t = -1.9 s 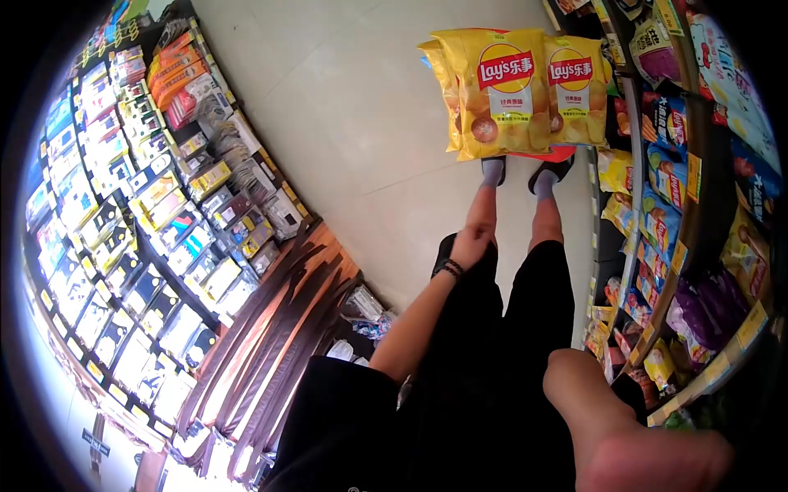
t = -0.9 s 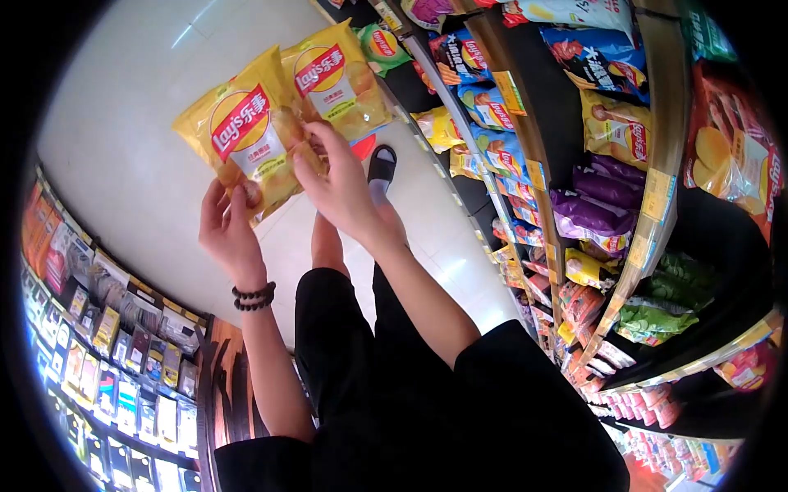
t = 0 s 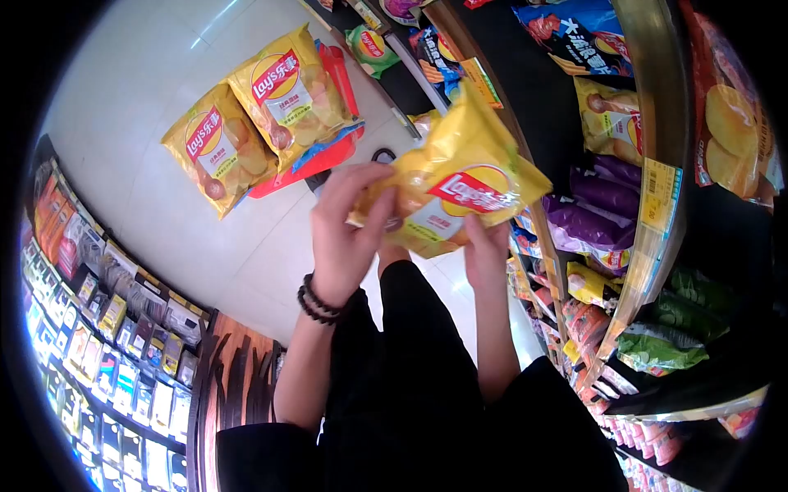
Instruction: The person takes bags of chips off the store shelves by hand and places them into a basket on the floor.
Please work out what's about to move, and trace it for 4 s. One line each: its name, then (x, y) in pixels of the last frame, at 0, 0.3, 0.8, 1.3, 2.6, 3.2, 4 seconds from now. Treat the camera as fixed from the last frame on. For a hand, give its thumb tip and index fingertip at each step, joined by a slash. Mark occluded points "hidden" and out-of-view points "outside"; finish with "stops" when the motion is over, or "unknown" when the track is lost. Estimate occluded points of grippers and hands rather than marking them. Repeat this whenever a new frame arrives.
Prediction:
yellow Lay's chip bag: (453, 187) (562, 174) (595, 131) (594, 123) (594, 116) stops
yellow Lay's chip bag: (289, 98) (289, 98) (289, 98) (289, 98) (285, 87) (386, 172) (577, 120)
left hand: (390, 196)/(388, 176) (494, 204)/(520, 173) (555, 174)/(572, 145) (519, 209)/(532, 188) (273, 136)/(265, 120) (366, 210)/(348, 178) (559, 127)/(540, 79)
right hand: (464, 214)/(478, 188) (569, 202)/(582, 186) (608, 152)/(615, 147) (610, 138)/(620, 137) (314, 104)/(336, 77) (396, 188)/(400, 156) (595, 136)/(601, 119)

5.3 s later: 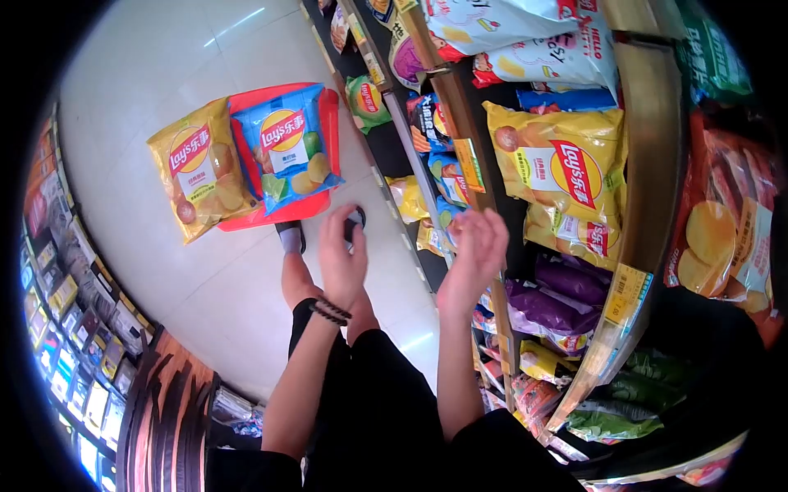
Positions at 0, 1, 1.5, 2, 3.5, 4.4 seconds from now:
yellow Lay's chip bag: (557, 162) (565, 232) (571, 258) (563, 254) stops
yellow Lay's chip bag: (199, 169) (199, 169) (199, 169) (199, 169) (421, 263) (560, 333)
left hand: (361, 228)/(357, 206) (542, 232)/(543, 198) (535, 257)/(550, 229) (266, 210)/(252, 194) (413, 314)/(406, 241) (552, 327)/(572, 310)
right hand: (473, 224)/(487, 211) (566, 247)/(574, 239) (557, 270)/(561, 264) (525, 261)/(528, 257) (417, 308)/(441, 276) (549, 336)/(553, 316)

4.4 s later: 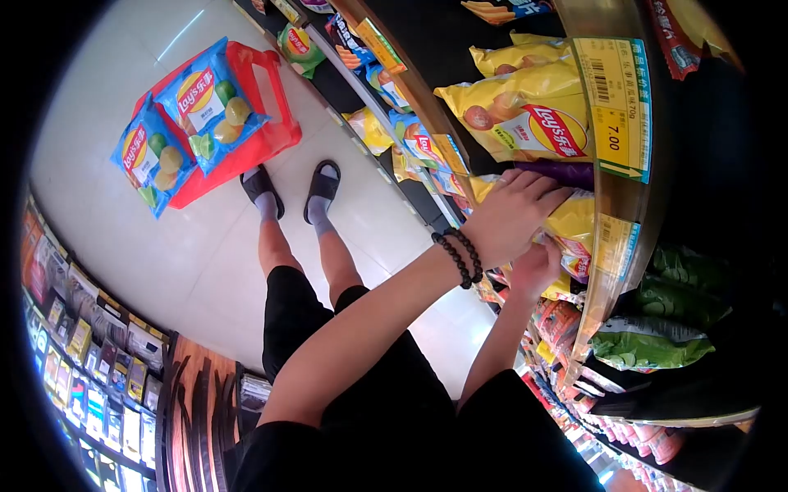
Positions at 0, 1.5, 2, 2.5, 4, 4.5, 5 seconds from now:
yellow Lay's chip bag: (557, 228) (483, 50) (476, 10) (523, 88) (505, 78) stops
left hand: (541, 218)/(563, 190) (420, 66)/outside (442, 51)/outside (470, 111)/(469, 58) (432, 247)/(440, 218) (295, 157)/(283, 139) (214, 150)/(187, 143)
right hand: (548, 239)/(550, 215) (464, 97)/(506, 86) (497, 129)/(527, 119) (514, 160)/(526, 155) (472, 264)/(475, 259) (405, 204)/(401, 200) (223, 136)/(251, 95)

